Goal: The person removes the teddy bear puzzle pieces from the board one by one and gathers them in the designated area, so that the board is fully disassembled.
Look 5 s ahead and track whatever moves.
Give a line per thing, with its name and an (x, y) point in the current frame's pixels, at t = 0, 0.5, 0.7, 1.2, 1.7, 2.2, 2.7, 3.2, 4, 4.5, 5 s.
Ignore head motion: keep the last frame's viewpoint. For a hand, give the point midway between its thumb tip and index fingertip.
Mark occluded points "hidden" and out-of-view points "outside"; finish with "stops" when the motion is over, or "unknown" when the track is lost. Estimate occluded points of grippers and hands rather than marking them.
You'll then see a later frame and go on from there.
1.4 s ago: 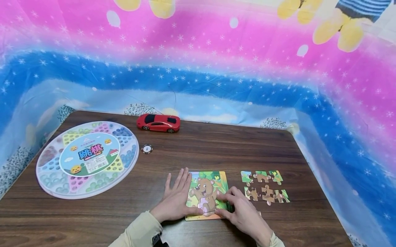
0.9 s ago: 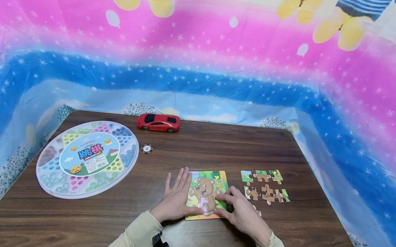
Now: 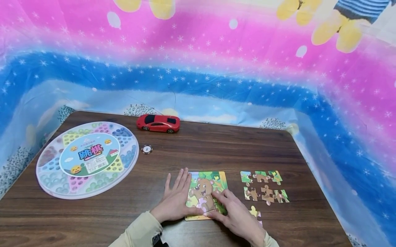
brown and pink puzzle piece: (208, 205) (208, 204) (209, 203) (217, 197) (272, 206) (271, 212) stops
right hand: (205, 199) (205, 201) (205, 200) (220, 191) (269, 197) (268, 204) (268, 204) (268, 205) (253, 189) (241, 191) (239, 192)

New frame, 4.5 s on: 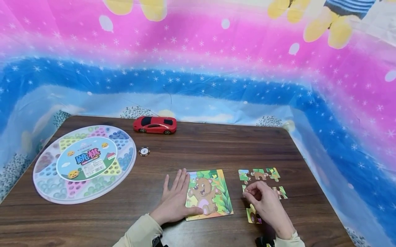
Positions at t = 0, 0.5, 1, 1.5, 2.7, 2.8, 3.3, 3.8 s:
green leafy corner puzzle piece: (223, 204) (223, 204) (223, 204) (223, 202) (258, 188) (273, 188) (291, 205) (288, 205)
right hand: (240, 189) (238, 190) (233, 192) (222, 195) (252, 182) (268, 180) (283, 194) (282, 196)

